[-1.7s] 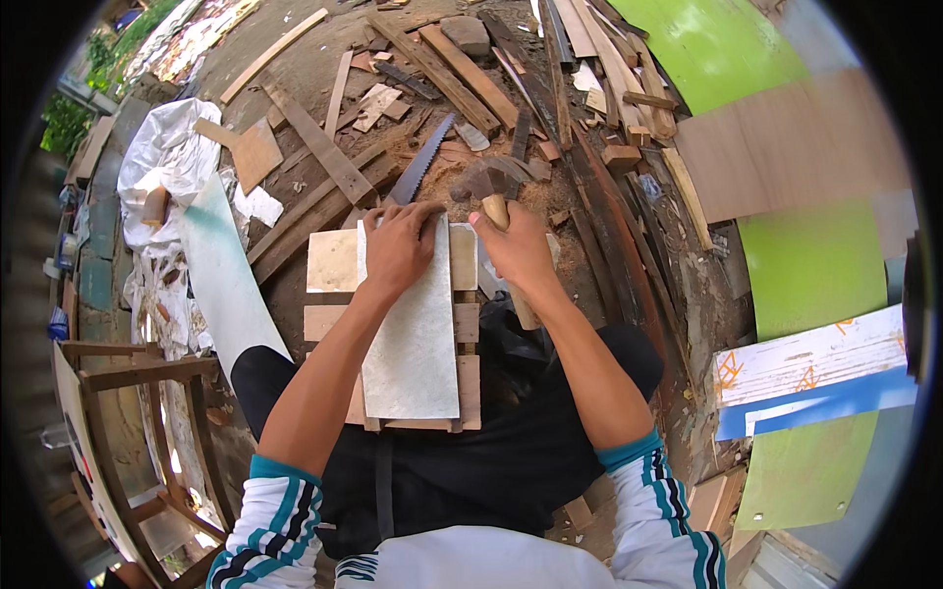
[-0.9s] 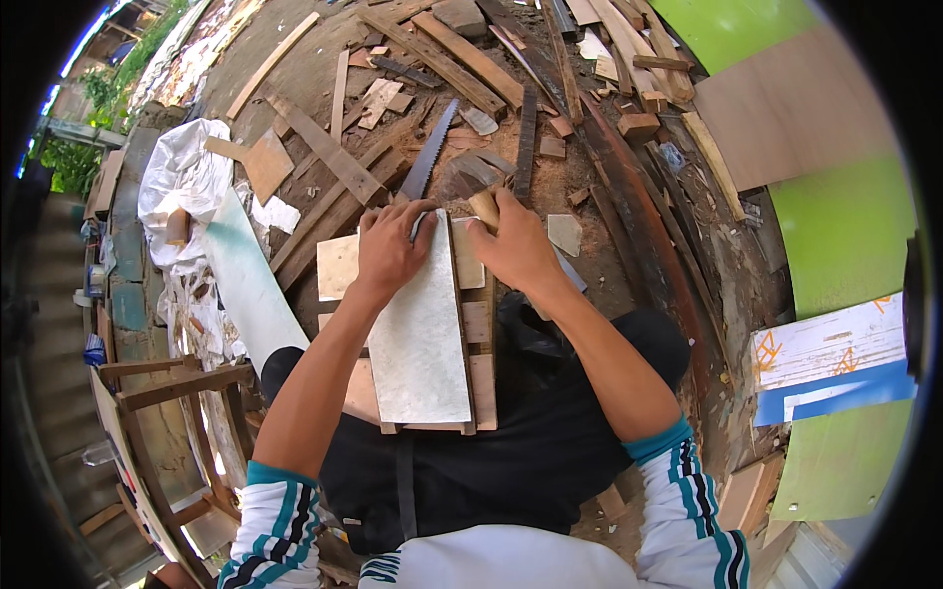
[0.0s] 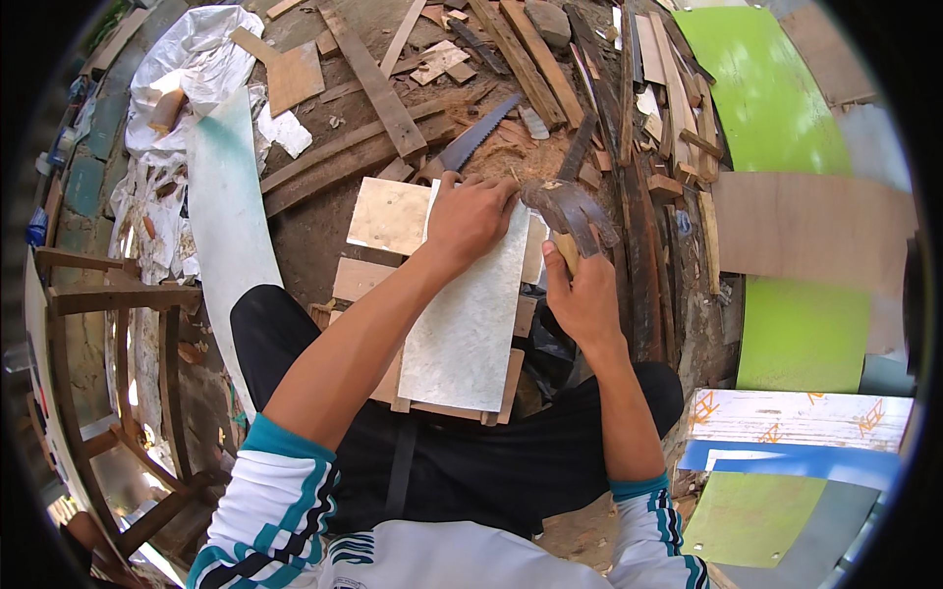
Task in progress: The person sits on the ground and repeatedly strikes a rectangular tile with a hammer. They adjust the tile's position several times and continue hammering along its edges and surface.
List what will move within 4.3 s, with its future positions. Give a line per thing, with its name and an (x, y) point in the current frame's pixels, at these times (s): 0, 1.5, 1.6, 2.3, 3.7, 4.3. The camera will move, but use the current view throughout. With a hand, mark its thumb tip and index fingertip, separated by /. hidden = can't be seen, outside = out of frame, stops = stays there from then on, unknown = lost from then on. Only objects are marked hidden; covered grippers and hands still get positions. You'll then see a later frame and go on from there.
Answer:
claw hammer with wooden handle: (567, 247) (573, 213) (571, 211) (562, 220) (546, 225) (551, 213)
right hand: (546, 248)/(561, 224) (553, 222)/(575, 216) (551, 217)/(573, 214) (548, 225)/(574, 217) (539, 239)/(560, 229) (539, 229)/(563, 222)

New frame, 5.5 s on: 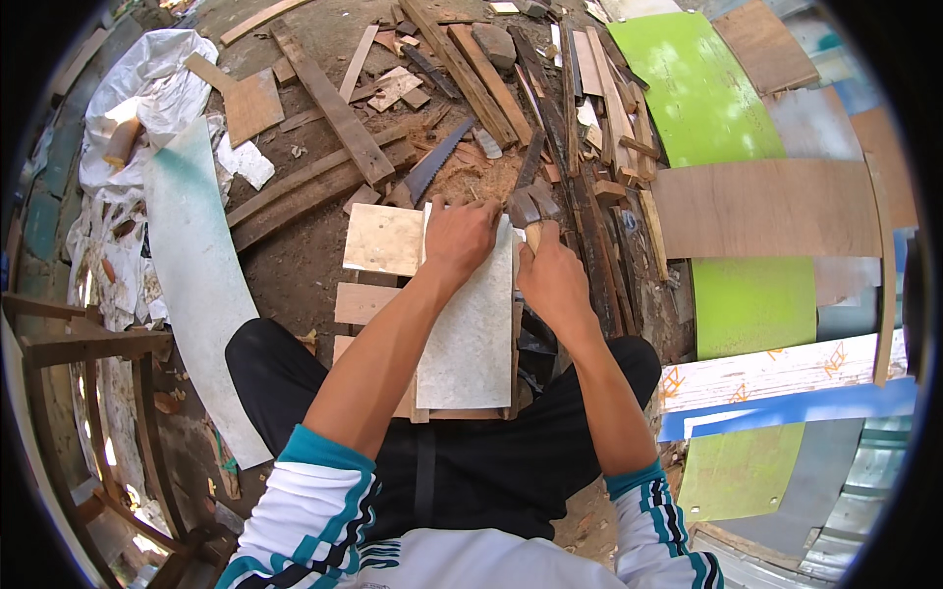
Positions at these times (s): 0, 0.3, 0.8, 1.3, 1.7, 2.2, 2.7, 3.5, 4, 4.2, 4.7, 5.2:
claw hammer with wooden handle: (535, 236) (544, 254) (528, 283) (516, 281) (516, 279) (522, 280) (511, 267) (484, 241) (486, 261) (558, 244) (515, 264) (510, 262)
white rectangular tile: (467, 311) (464, 310) (455, 311) (444, 308) (447, 311) (451, 310) (464, 312) (459, 321) (456, 316) (464, 313) (448, 311) (450, 312)
left hand: (497, 215)/(492, 214) (493, 213)/(489, 209) (475, 203)/(459, 201) (472, 218)/(455, 204) (473, 220)/(454, 204) (459, 217)/(446, 201) (469, 218)/(460, 210) (447, 232)/(455, 210) (443, 228)/(457, 208) (463, 222)/(477, 206) (471, 222)/(478, 204) (482, 226)/(479, 205)
right hand: (523, 241)/(545, 236) (527, 256)/(548, 253) (490, 286)/(507, 274) (490, 282)/(500, 276) (493, 281)/(501, 278) (497, 281)/(508, 278) (499, 271)/(513, 262) (470, 245)/(485, 249) (484, 254)/(491, 263) (552, 229)/(541, 252) (487, 268)/(506, 256) (488, 264)/(502, 252)

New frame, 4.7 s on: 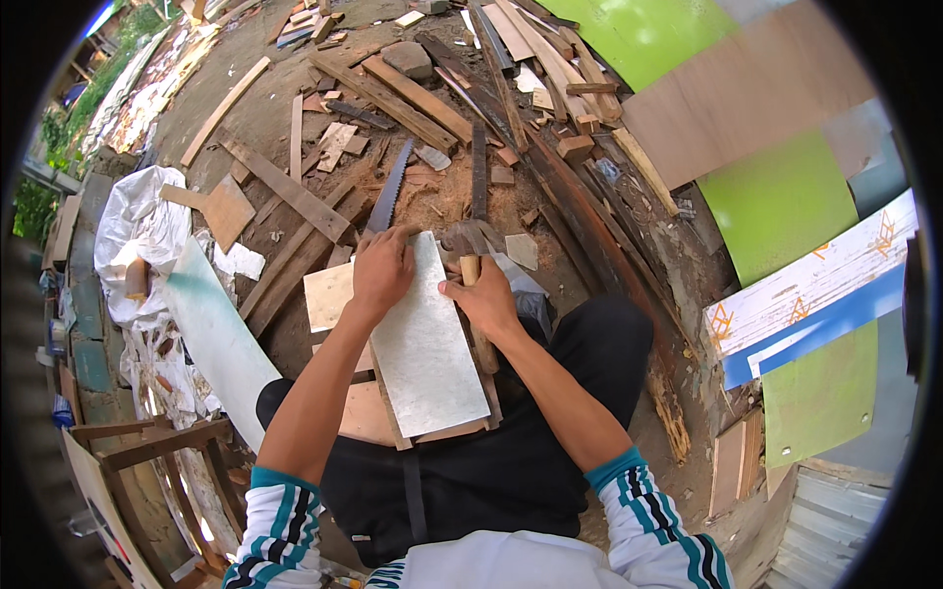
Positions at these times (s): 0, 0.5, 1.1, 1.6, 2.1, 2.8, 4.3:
claw hammer with wooden handle: (471, 271) (466, 271) (478, 253) (475, 255) (480, 256) (490, 254) (470, 240)
left hand: (413, 248)/(416, 229) (422, 248)/(415, 229) (430, 253)/(426, 230) (444, 263)/(426, 225) (449, 265)/(429, 226) stops
right hand: (441, 286)/(463, 266) (440, 282)/(457, 263) (457, 258)/(476, 249) (459, 261)/(479, 244) (464, 263)/(474, 243) (470, 263)/(476, 236) (460, 254)/(472, 230)

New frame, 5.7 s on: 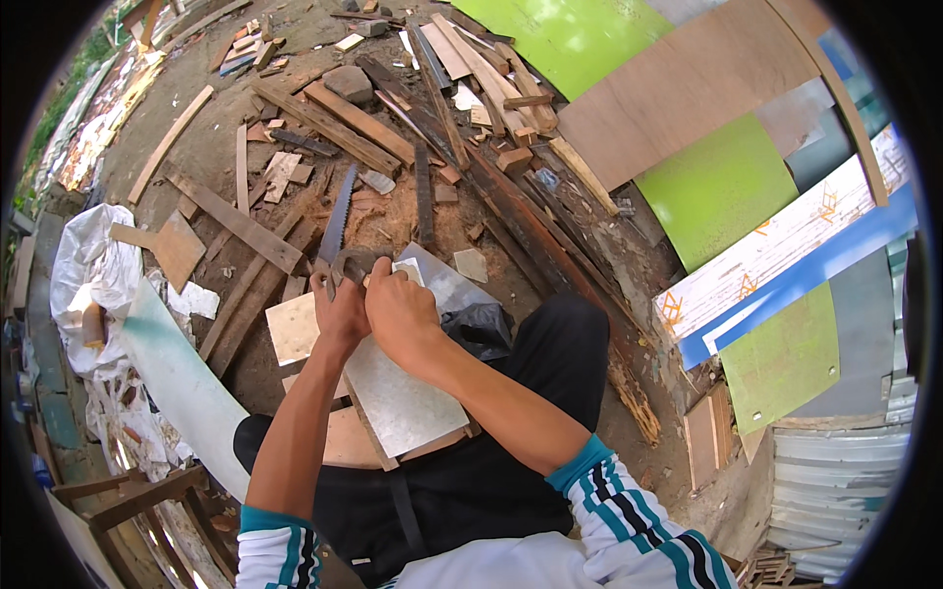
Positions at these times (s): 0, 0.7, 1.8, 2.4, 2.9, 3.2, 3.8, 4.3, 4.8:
claw hammer with wooden handle: (374, 283) (423, 230) (395, 290) (353, 308) (368, 291) (369, 287) (411, 270) (439, 270) (431, 265)
left hand: (385, 302)/(373, 272) (412, 286)/(379, 250) (398, 295)/(377, 259) (362, 299)/(355, 268) (358, 297)/(354, 276) (360, 293)/(356, 271) (354, 280)/(351, 266) (369, 265)/(354, 264) (373, 263)/(359, 263)
right hand: (379, 297)/(386, 280) (405, 245)/(426, 231) (388, 302)/(400, 281) (352, 324)/(367, 300) (363, 310)/(379, 288) (364, 304)/(381, 291) (403, 271)/(417, 266) (428, 258)/(432, 269) (415, 249)/(428, 251)

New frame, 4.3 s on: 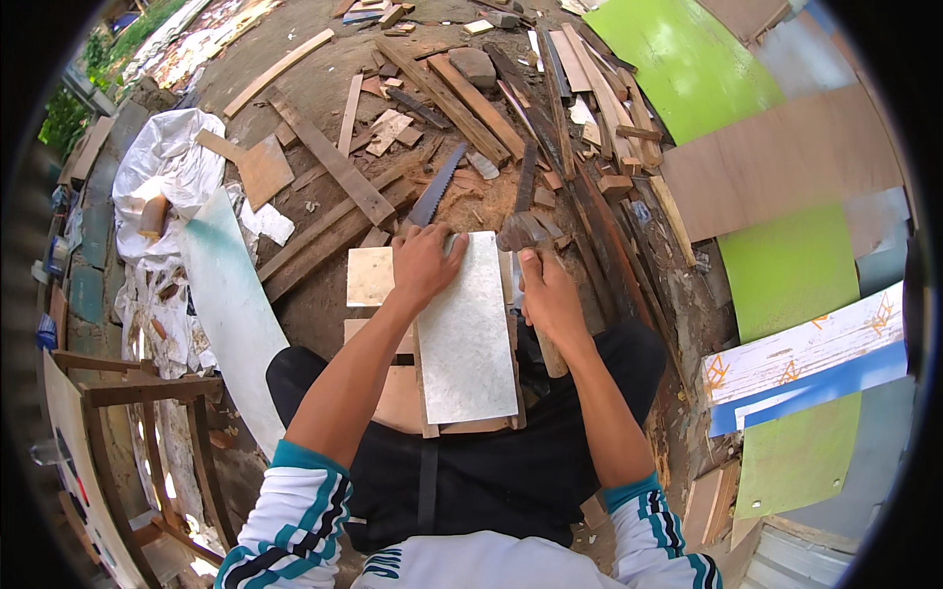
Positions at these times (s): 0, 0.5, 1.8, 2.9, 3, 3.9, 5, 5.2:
claw hammer with wooden handle: (532, 265) (528, 257) (506, 278) (515, 292) (516, 291) (530, 293) (529, 304) (535, 307)
left hand: (465, 240)/(449, 235) (469, 240)/(453, 235) (472, 234)/(458, 229) (441, 275)/(387, 250) (442, 275)/(388, 250) (480, 382)/(439, 330) (458, 334)/(408, 294) (435, 314)/(386, 289)
right hand: (528, 250)/(524, 262) (519, 238)/(528, 244) (484, 285)/(504, 272) (489, 290)/(499, 278) (489, 290)/(499, 278) (506, 295)/(511, 284) (503, 309)/(513, 298) (509, 313)/(517, 302)

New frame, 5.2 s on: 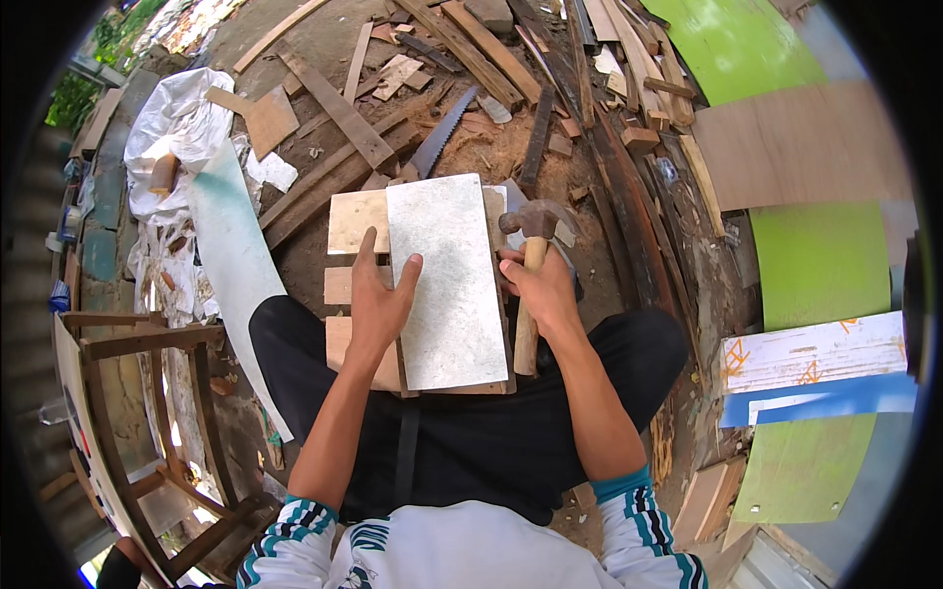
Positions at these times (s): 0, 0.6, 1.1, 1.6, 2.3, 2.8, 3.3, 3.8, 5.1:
claw hammer with wooden handle: (535, 259) (540, 291) (539, 280) (541, 270) (534, 273) stops
left hand: (420, 260)/(372, 232) (420, 265)/(393, 232) (424, 257)/(394, 223) (425, 186)/(409, 164) (463, 380)/(388, 295) (473, 385)/(400, 308) (426, 375)/(403, 306) (423, 375)/(401, 307) (413, 186)/(415, 164)
right hand: (505, 264)/(516, 253) (508, 299)/(523, 281) (507, 287)/(522, 268) (505, 279)/(520, 259) (506, 279)/(521, 262) (503, 279)/(513, 270) (506, 283)/(519, 266) (499, 293)/(511, 265) (505, 287)/(516, 264)

